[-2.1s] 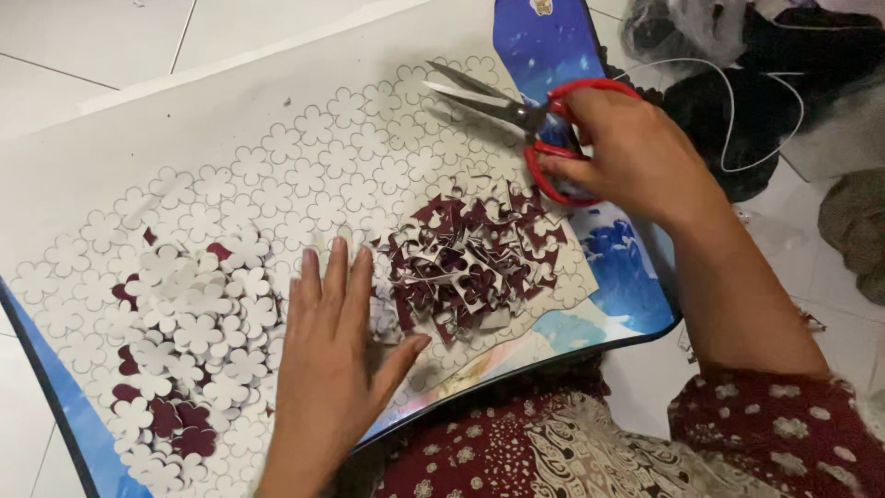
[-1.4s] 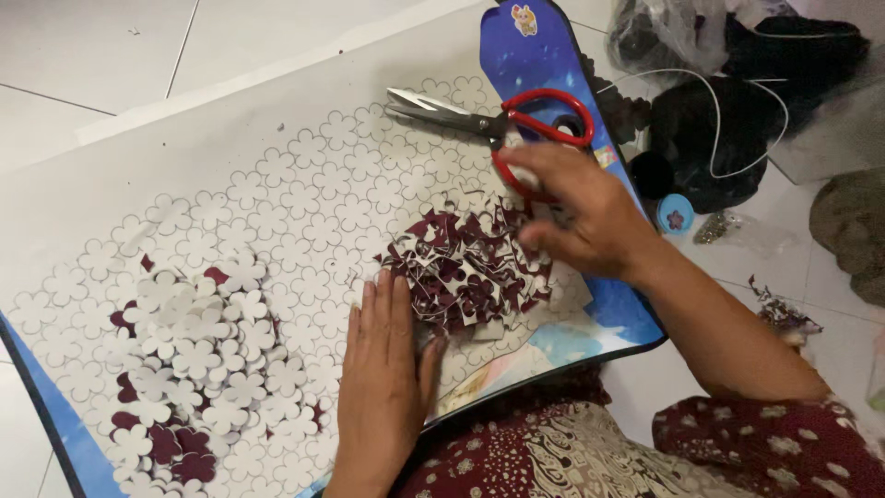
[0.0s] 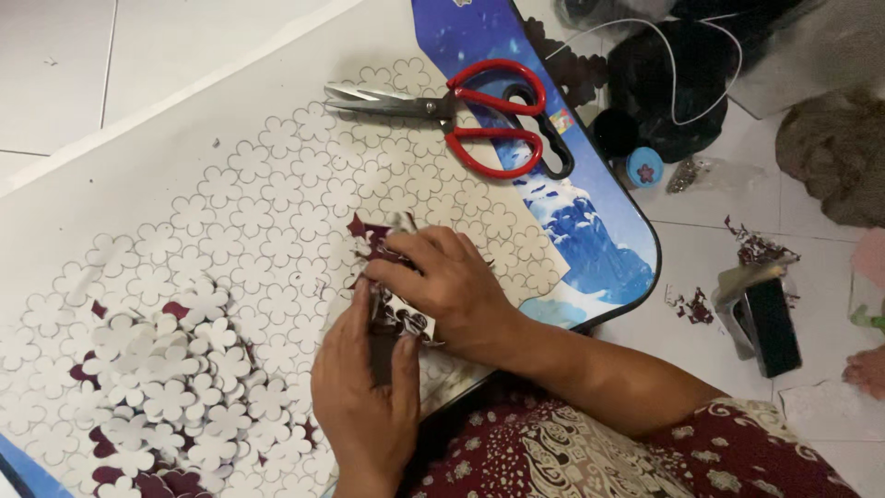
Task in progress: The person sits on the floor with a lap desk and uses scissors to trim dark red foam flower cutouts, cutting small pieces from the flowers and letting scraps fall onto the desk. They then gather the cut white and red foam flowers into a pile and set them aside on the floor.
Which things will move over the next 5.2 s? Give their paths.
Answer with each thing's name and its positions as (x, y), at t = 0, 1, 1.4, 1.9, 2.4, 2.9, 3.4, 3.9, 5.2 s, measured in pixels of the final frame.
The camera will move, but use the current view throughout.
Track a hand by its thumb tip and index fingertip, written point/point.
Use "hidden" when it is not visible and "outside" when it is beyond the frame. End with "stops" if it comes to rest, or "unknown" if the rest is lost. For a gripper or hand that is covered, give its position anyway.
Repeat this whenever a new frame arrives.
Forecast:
bunch of red and white foam scraps: (398, 277) (770, 314) (688, 352) (632, 345) (632, 345) (632, 345) (632, 345) (632, 345) hidden
left hand: (412, 336)/(356, 284) (468, 338)/(416, 283) (490, 351)/(442, 298) (487, 346)/(429, 292) (569, 482)/(563, 479) (511, 346)/(541, 337) (561, 378)/(580, 355) (587, 370)/(593, 348) outside
right hand: (404, 295)/(374, 263) (740, 316)/(735, 298) (668, 339)/(659, 334) (646, 372)/(669, 309) (460, 336)/(428, 276) (515, 401)/(464, 342) (540, 416)/(522, 322) (615, 412)/(618, 398) (69, 437)/(12, 327)

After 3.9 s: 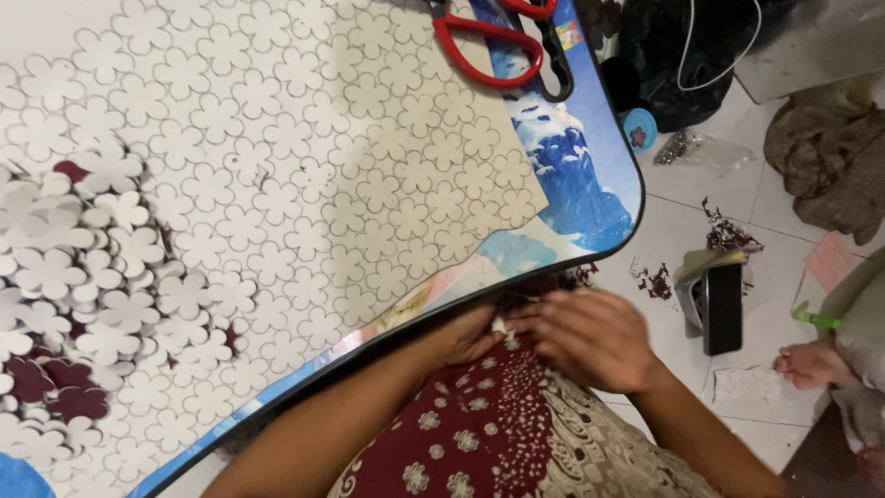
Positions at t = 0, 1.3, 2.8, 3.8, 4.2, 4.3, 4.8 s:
large pile of foam flowers: (83, 290) (83, 290) (61, 208) (52, 223) (42, 218) (46, 225) (61, 236)
left hand: (521, 302)/(532, 282) outside outside outside outside outside outside
right hand: (538, 338)/(542, 322) outside outside outside outside outside outside

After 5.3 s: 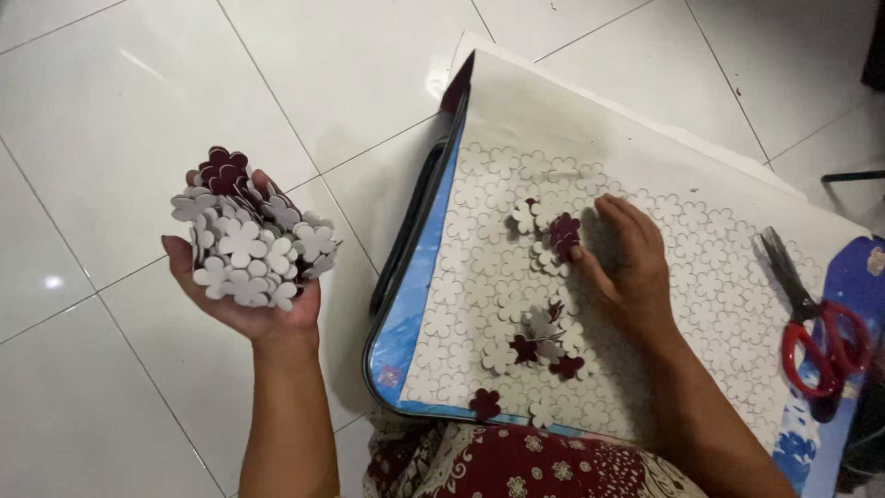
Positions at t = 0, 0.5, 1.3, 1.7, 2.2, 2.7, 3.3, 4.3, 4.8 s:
large pile of foam flowers: (249, 235) (311, 246) (325, 247) stops
small handful of foam flowers: (536, 311) (536, 311) (536, 311) (536, 311) (552, 344) (561, 332) (551, 331) (566, 312) (554, 337)
left hand: (182, 261)/(208, 204) (215, 239)/(228, 209) (290, 238)/(248, 212) (391, 322)/(334, 269) (526, 431)/(522, 391) (548, 403)/(541, 374) (541, 394)/(534, 368) (576, 335)/(570, 301) (581, 364)/(569, 272)
right hand: (574, 249)/(599, 202) (531, 245)/(550, 202) (558, 261)/(563, 239) (567, 275)/(570, 218) (590, 349)/(582, 297) (602, 468)/(586, 445) (621, 354)/(620, 326) (686, 298)/(681, 288) (582, 328)/(583, 240)

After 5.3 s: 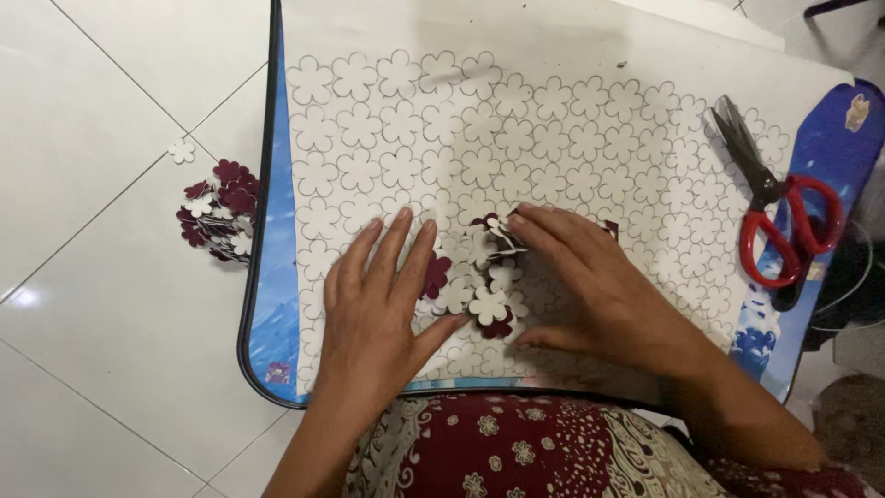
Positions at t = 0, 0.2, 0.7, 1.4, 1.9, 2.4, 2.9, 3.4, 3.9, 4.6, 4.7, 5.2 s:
small handful of foam flowers: (477, 277) (479, 282) (415, 250) (386, 256) (106, 220) (210, 185) (225, 202) stops
few red and white foam flowers: hidden hidden hidden (259, 259) (290, 278) (232, 259) (283, 295) (332, 329) (378, 361) (333, 362) (330, 365) (169, 362)
left hand: (465, 321)/(431, 227) (467, 299)/(449, 222) (390, 252)/(349, 176) (102, 219)/(160, 179) outside (100, 170)/(63, 157) (13, 207)/outside (215, 295)/(257, 237) (315, 317)/(361, 291) (231, 372)/(298, 304) (232, 372)/(298, 306) (24, 379)/(87, 330)
right hand: (518, 353)/(512, 221) (492, 338)/(485, 224) (394, 278)/(377, 190) (280, 270)/(311, 188) (271, 319)/(263, 210) (216, 268)/(201, 233) (227, 280)/(257, 279) (310, 308)/(365, 306) (381, 365)/(404, 326) (431, 336)/(442, 321) (412, 363)/(423, 349) (355, 347)/(338, 327)

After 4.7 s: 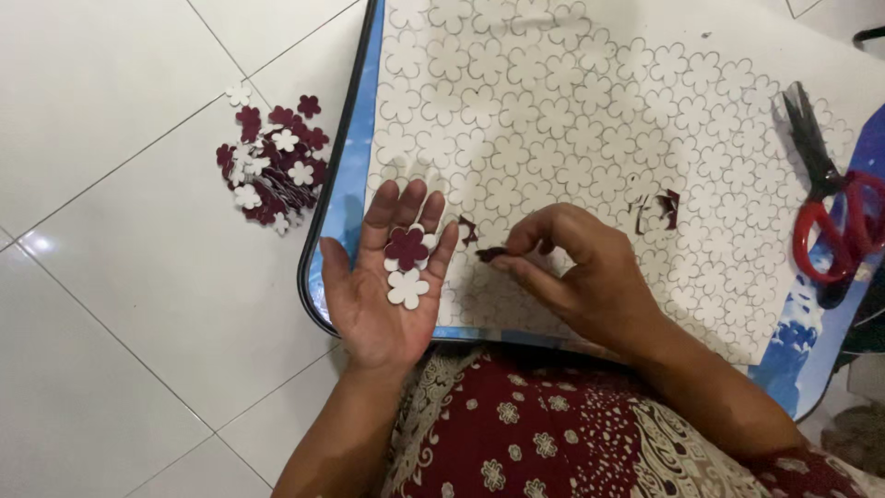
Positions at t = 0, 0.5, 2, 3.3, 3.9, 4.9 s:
red-handled scissors: (827, 187) (827, 187) (827, 187) (824, 210) (856, 330) (781, 373)
few red and white foam flowers: (407, 263) (247, 235) hidden hidden hidden hidden
white sheet with flower outlines: (588, 152) (588, 152) (588, 152) (595, 189) (595, 192) (617, 236)
left hand: (320, 242)/(391, 189) (120, 207)/(190, 166) (536, 298)/(536, 256) (800, 397)/(830, 375) (783, 395)/(816, 372) (696, 401)/(715, 356)
right hand: (493, 268)/(509, 252) (438, 243)/(428, 216) (767, 482)/(784, 472) outside outside (810, 423)/(835, 417)

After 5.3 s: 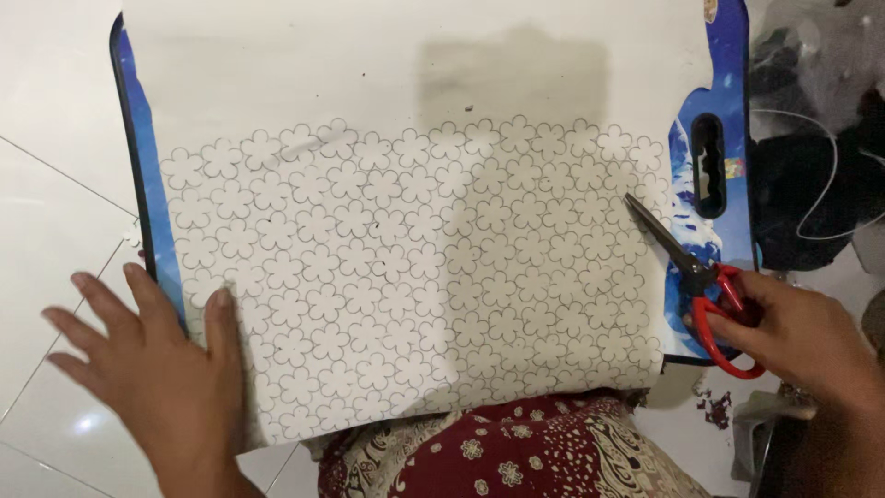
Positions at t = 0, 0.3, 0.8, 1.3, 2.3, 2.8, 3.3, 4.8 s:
red-handled scissors: (700, 277) (700, 276) (690, 284) (704, 211) (668, 175) (678, 197) (822, 324) (597, 433)
white sheet with flower outlines: (412, 214) (411, 214) (400, 223) (409, 206) (411, 209) (425, 254) (434, 251) (417, 231)
left hand: (239, 288)/(147, 256) (525, 340)/(504, 255) (503, 329)/(495, 261) (437, 265)/(396, 203) (673, 410)/(720, 377) (560, 394)/(615, 382) (565, 388)/(584, 358) (460, 402)/(489, 367)
right hand: (704, 323)/(732, 296) (697, 319)/(732, 302) (689, 329)/(724, 316) (706, 261)/(744, 255) (656, 206)/(702, 201) (667, 226)/(707, 228) (759, 354)/(768, 326) (616, 444)/(595, 392)

